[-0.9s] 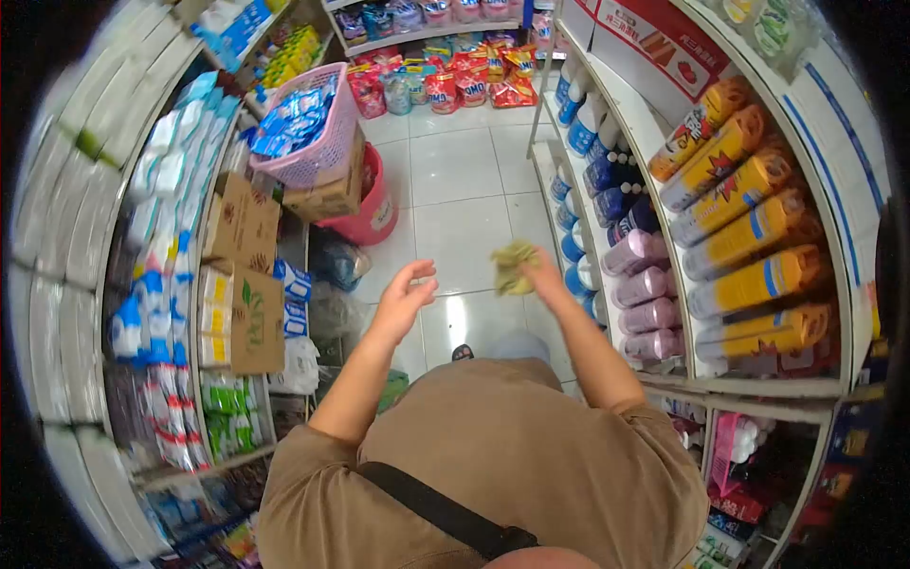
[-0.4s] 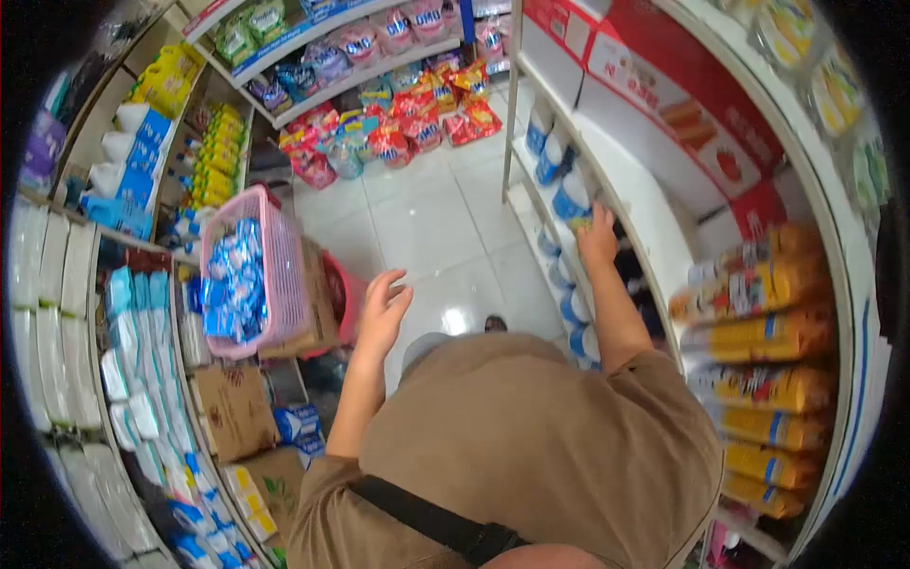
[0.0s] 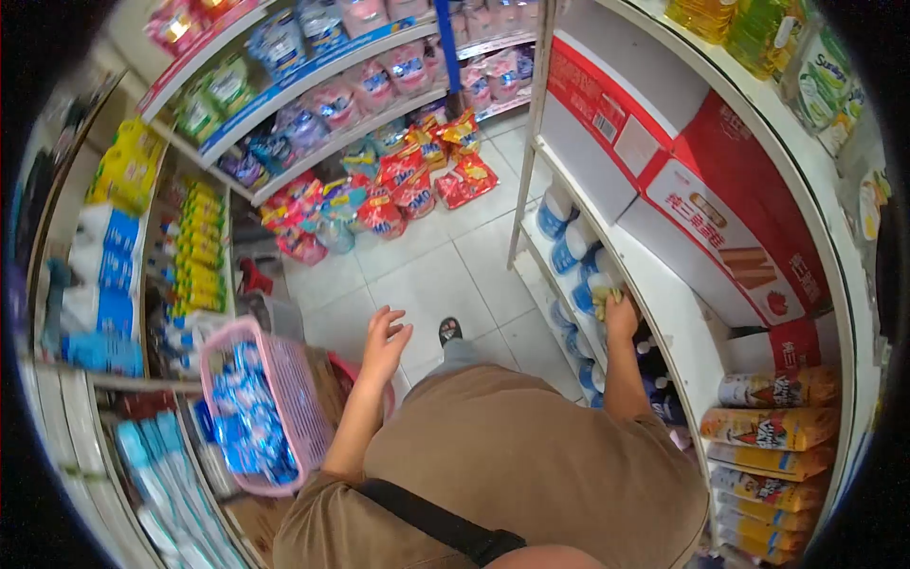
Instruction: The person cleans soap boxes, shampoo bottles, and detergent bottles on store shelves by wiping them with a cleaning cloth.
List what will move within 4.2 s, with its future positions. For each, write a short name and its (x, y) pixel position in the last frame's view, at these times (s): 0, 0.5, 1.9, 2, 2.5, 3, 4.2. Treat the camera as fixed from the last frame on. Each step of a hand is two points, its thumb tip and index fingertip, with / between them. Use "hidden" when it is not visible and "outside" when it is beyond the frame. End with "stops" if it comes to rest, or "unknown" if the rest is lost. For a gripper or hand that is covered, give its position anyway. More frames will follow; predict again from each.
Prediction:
yellow-green cleaning cloth: (603, 300) (602, 288) (457, 153) (450, 164) (383, 186) (334, 207) (333, 147)
white detergent bottle with blue label: (556, 209) (556, 209) (512, 287) (554, 287) (543, 289) (555, 251) (605, 163)
left hand: (406, 325)/(400, 311) (484, 157)/(488, 153) (418, 190)/(449, 246) (445, 194)/(473, 248) (390, 201)/(445, 265) (364, 185)/(433, 252) (403, 116)/(482, 171)
right hand: (607, 296)/(624, 285) (619, 281)/(632, 275) (424, 170)/(440, 165) (420, 184)/(439, 167) (361, 227)/(363, 201) (328, 227)/(319, 237) (327, 185)/(321, 163)

